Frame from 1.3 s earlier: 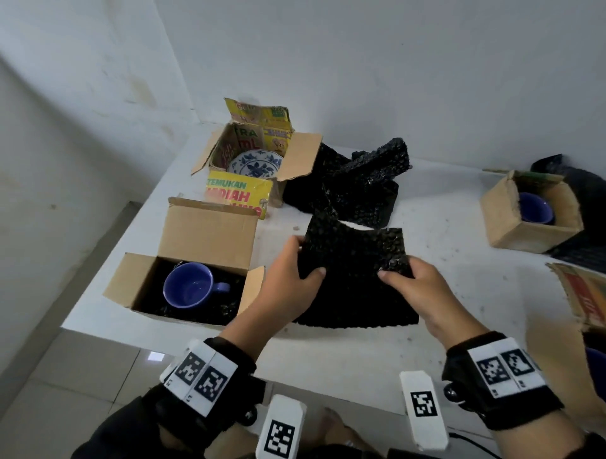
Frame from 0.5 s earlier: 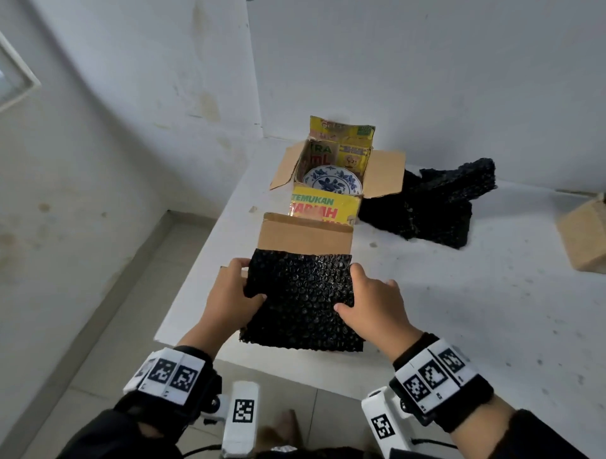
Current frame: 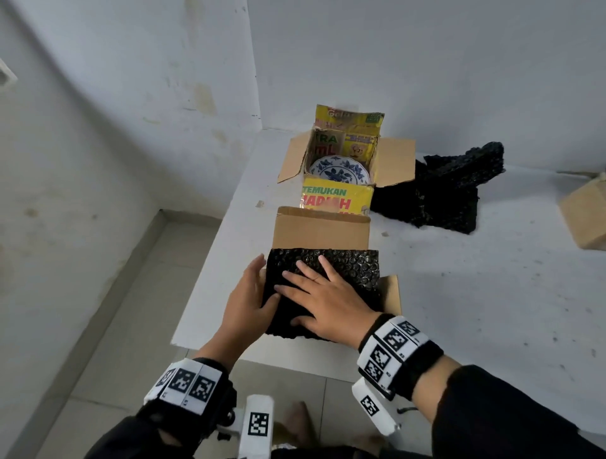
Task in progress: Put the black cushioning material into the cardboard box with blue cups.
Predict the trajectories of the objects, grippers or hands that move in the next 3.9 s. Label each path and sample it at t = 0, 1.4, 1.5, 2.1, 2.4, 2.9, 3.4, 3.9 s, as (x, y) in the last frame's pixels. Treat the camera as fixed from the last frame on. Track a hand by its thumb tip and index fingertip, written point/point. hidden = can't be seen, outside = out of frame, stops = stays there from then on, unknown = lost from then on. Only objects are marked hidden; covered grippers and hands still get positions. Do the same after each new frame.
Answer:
black bubble wrap sheet: (322, 289) (310, 297) (309, 298) (308, 298) (307, 296) (305, 297) stops
brown cardboard box with lid: (322, 274) (316, 280) (316, 280) stops
right hand: (291, 316)/(276, 280) (314, 331)/(308, 273) (316, 330)/(308, 270) (318, 317)/(312, 279) (306, 320)/(313, 273) (308, 319)/(313, 269) (306, 322)/(312, 266) (284, 311)/(302, 265)

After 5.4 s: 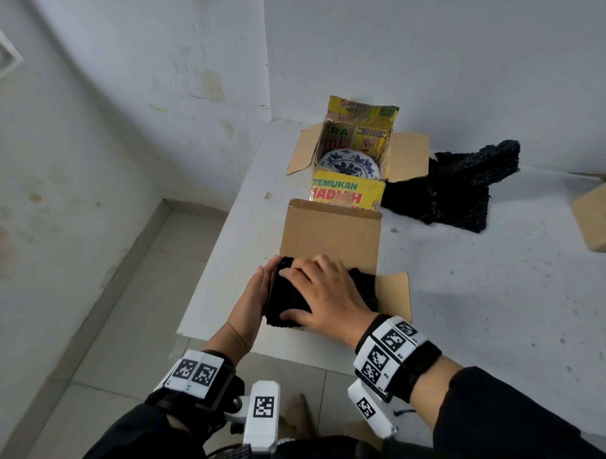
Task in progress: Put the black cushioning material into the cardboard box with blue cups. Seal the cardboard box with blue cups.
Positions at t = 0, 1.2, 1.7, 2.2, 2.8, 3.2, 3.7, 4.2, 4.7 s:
black bubble wrap sheet: (308, 295) (306, 294) (312, 296) (315, 295) (323, 298) (323, 298) (323, 298) (323, 298) hidden
brown cardboard box with lid: (326, 279) (326, 277) (326, 277) (325, 277) (323, 279) (325, 278) (327, 280) (326, 289) (323, 300)
left hand: (262, 269)/(284, 259) (274, 267)/(286, 257) (279, 266)/(293, 257) (267, 262)/(286, 255) (255, 264)/(266, 265) (286, 306)/(296, 291) (290, 305)/(299, 288) (288, 306)/(272, 247) (266, 304)/(291, 274)
right hand: (282, 313)/(289, 274) (286, 304)/(282, 275) (344, 315)/(323, 274) (332, 313)/(337, 272) (368, 286)/(368, 258) (349, 317)/(342, 297) (357, 259)/(387, 217) (360, 289)/(371, 254) (384, 311)/(360, 294)

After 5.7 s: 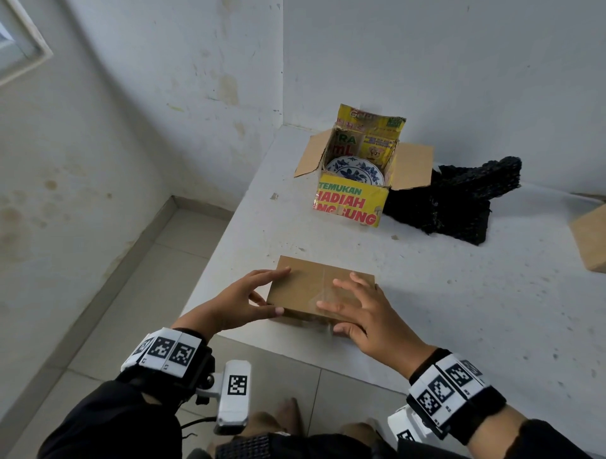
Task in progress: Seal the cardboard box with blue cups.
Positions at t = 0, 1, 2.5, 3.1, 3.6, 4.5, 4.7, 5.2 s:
left hand: (283, 310)/(291, 268) (284, 305)/(292, 279) (290, 317)/(295, 291) (295, 321)/(295, 290) (289, 314)/(297, 277) (322, 333)/(293, 294) (322, 327)/(291, 298) (313, 323)/(292, 302)
right hand: (334, 325)/(319, 301) (348, 320)/(328, 306) (336, 336)/(328, 312) (322, 321)/(325, 321) (328, 307)/(330, 306) (321, 326)/(327, 323) (324, 332)/(345, 339) (331, 320)/(336, 307)

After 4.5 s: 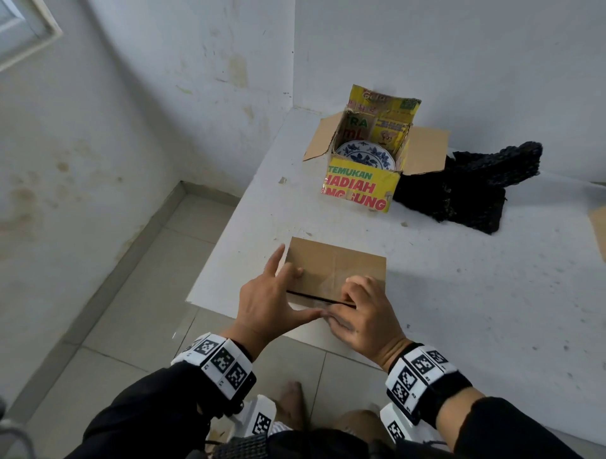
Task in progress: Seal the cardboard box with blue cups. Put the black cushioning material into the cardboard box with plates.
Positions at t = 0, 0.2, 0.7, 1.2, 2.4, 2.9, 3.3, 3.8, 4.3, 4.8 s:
brown cardboard box with lid: (335, 276) (336, 275) (333, 274) (328, 277) (331, 295) stops
black bubble wrap piece: (503, 165) (503, 165) (503, 165) (503, 165) (503, 165) (503, 165) (481, 174) (541, 130) (429, 123) (364, 120)
left hand: (328, 315)/(300, 277) (328, 310)/(298, 282) (319, 306)/(299, 285) (321, 308)/(299, 282) (490, 241)/(489, 219) (492, 186)/(490, 145) (467, 194)/(468, 162) (513, 141)/(525, 125) (423, 133)/(414, 125) (351, 132)/(349, 112)
right hand: (327, 310)/(334, 307) (330, 315)/(351, 323) (337, 304)/(342, 292) (342, 315)/(344, 286) (510, 274)/(505, 268) (509, 184)/(506, 152) (499, 185)/(497, 172) (565, 140)/(567, 121) (433, 125)/(432, 124) (374, 120)/(370, 113)

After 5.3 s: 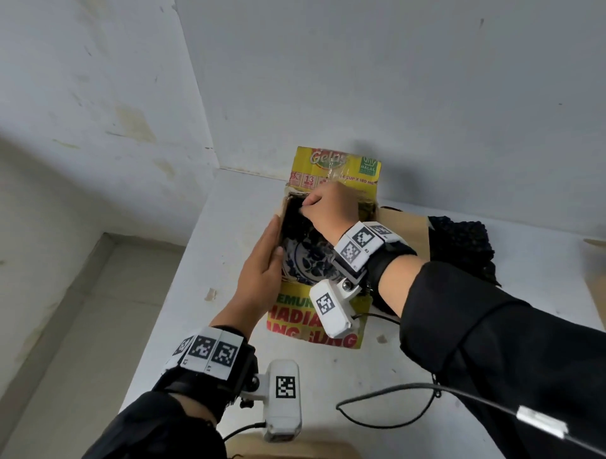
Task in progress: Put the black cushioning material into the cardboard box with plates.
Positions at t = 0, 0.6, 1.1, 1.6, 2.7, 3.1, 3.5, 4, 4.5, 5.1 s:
black bubble wrap piece: (460, 236) (460, 236) (460, 236) (460, 236) (460, 236) (460, 236) (462, 244) (439, 241) (484, 204) (422, 184)
left hand: (277, 248)/(278, 215) (281, 249)/(283, 216) (275, 250)/(282, 218) (277, 252)/(284, 220) (277, 248)/(278, 214) (379, 237)/(374, 191) (499, 264)/(496, 231) (466, 258)/(459, 229) (517, 228)/(521, 188) (445, 218)/(439, 192)
right hand: (302, 206)/(301, 207) (313, 240)/(300, 224) (305, 235)/(312, 240) (324, 248)/(295, 228) (337, 276)/(316, 262) (405, 280)/(380, 272) (506, 279)/(493, 245) (486, 256)/(473, 233) (550, 230)/(542, 214) (452, 207)/(479, 173)

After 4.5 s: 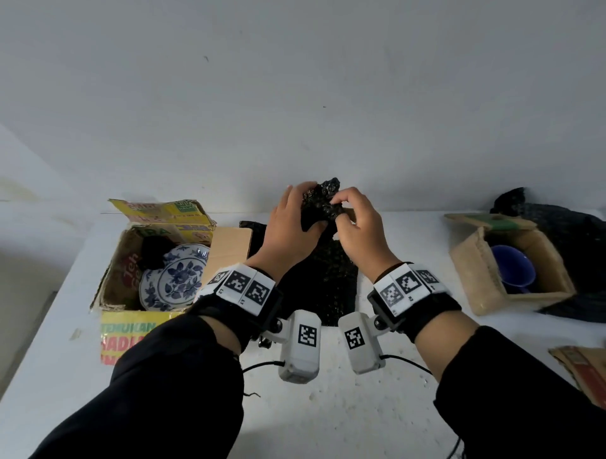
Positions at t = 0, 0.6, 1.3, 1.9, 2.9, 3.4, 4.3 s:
black bubble wrap piece: (322, 202) (216, 199) (200, 235) (218, 242) (209, 249) (205, 253) (203, 257)
left hand: (320, 221)/(315, 184) (195, 228)/(176, 206) (104, 270)/(120, 250) (108, 280)/(113, 250) (108, 282)/(112, 251) (111, 280)/(115, 252) (94, 256)/(111, 238)
right hand: (343, 217)/(328, 204) (198, 217)/(205, 184) (195, 243)/(178, 236) (195, 266)/(204, 246) (186, 277)/(205, 243) (190, 286)/(198, 266) (199, 267)/(181, 254)

